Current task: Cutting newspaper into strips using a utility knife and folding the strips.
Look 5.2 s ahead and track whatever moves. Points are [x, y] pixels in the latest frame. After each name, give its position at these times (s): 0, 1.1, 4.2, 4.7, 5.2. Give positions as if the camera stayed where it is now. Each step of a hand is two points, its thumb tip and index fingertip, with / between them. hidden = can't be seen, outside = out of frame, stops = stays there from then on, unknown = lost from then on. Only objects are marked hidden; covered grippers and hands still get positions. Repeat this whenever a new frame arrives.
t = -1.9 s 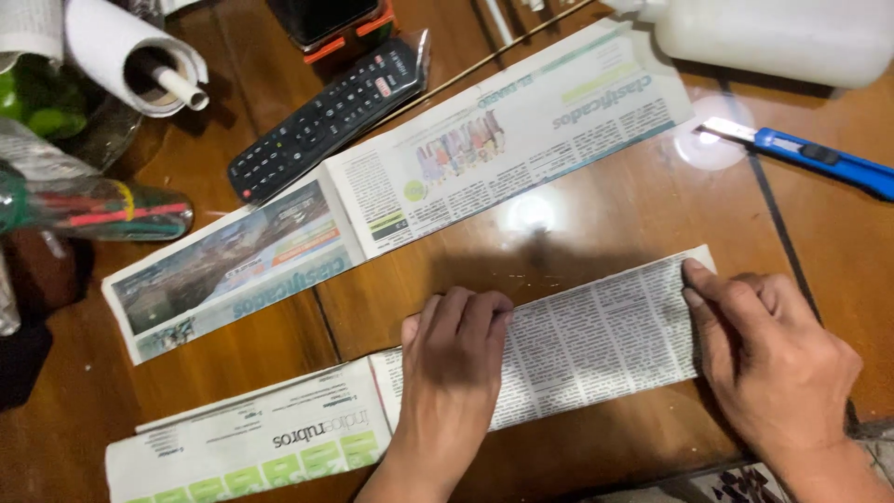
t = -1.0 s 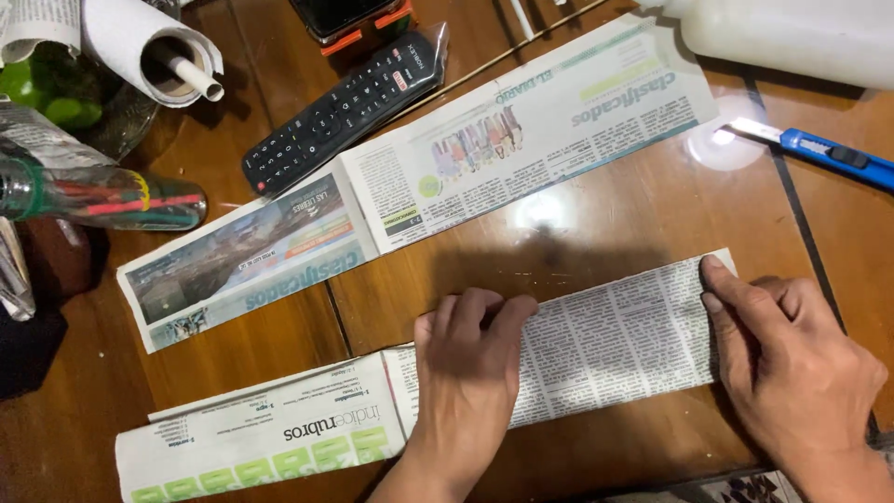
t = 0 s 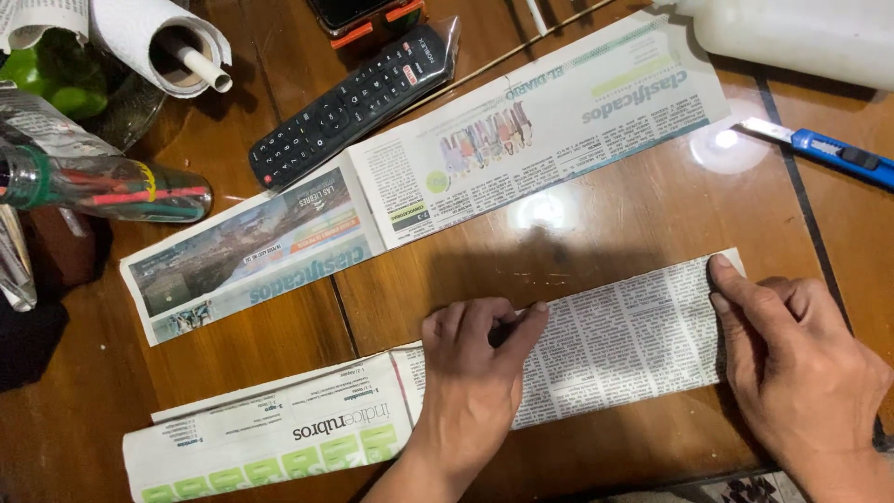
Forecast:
folded newspaper strip with green squares: [405, 397] [408, 400] [397, 402] [377, 427] [382, 419]
left hand: [492, 340]/[542, 311] [510, 360]/[535, 310] [179, 489]/[105, 460] [370, 484]/[366, 479] [347, 495]/outside

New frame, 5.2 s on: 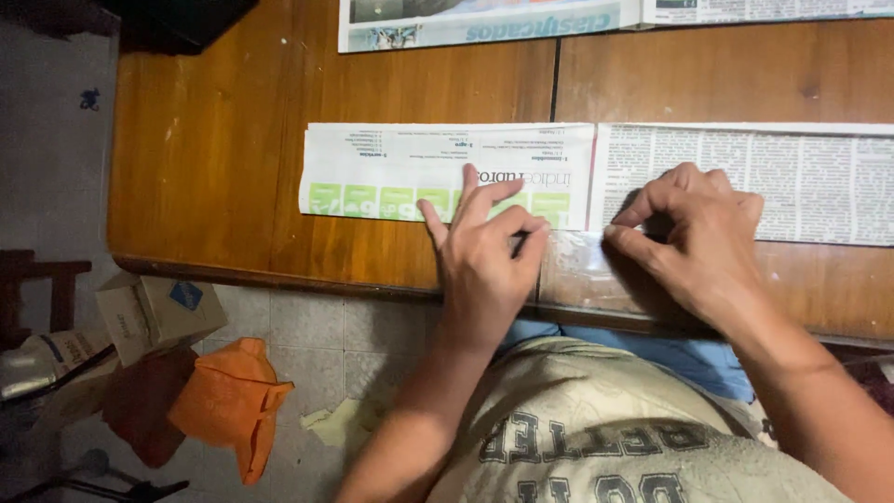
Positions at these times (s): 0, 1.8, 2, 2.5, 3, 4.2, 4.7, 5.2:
folded newspaper strip with green squares: [595, 177] [597, 172] [600, 171] [599, 177] [590, 182] [554, 155] [595, 111] [592, 106]
left hand: [541, 229]/[541, 242] [431, 222]/[426, 211] [502, 222]/[475, 174] [509, 225]/[487, 167] [504, 231]/[484, 173] [824, 117]/[843, 80] [853, 88]/[863, 82] [870, 151]/outside
right hand: [613, 233]/[628, 229] [694, 243]/[717, 222] [556, 234]/[560, 227] [668, 238]/[675, 243] [871, 255]/[885, 265] outside outside outside

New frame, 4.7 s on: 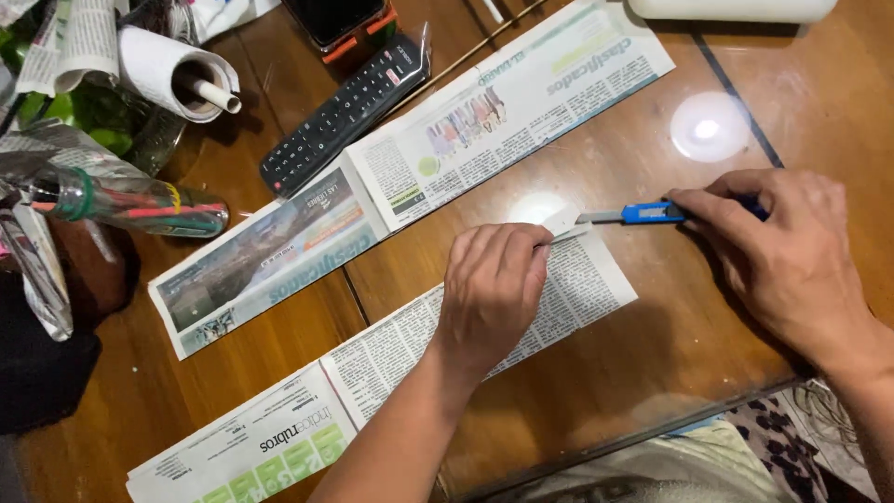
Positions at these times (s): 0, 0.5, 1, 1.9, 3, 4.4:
folded newspaper strip with green squares: [342, 398] [340, 391] [337, 405] [337, 403] [439, 363] [481, 344]
blue utility knife: [673, 211] [672, 268] [684, 289] [577, 356] [641, 310] [532, 390]
left hand: [543, 248]/[546, 242] [586, 291]/[595, 253] [607, 321]/[600, 239] [582, 291]/[601, 242] [528, 350]/[552, 305] [424, 427]/[450, 383]
right hand: [688, 223]/[684, 193] [703, 268]/[674, 247] [721, 287]/[685, 267] [620, 357]/[583, 336] [672, 305]/[649, 284] [571, 376]/[542, 355]

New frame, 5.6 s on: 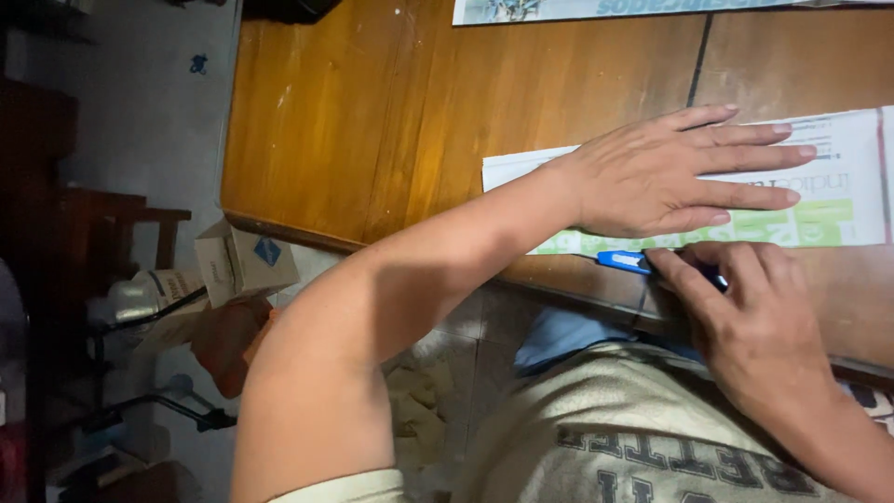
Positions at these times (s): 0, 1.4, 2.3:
folded newspaper strip with green squares: [880, 176] [779, 169] [810, 162]
blue utility knife: [643, 264] [574, 262] [524, 282]
left hand: [728, 222]/[792, 199] [579, 236]/[637, 200] [580, 234]/[634, 199]
right hand: [692, 288]/[655, 246] [613, 282]/[585, 248] [567, 303]/[531, 268]

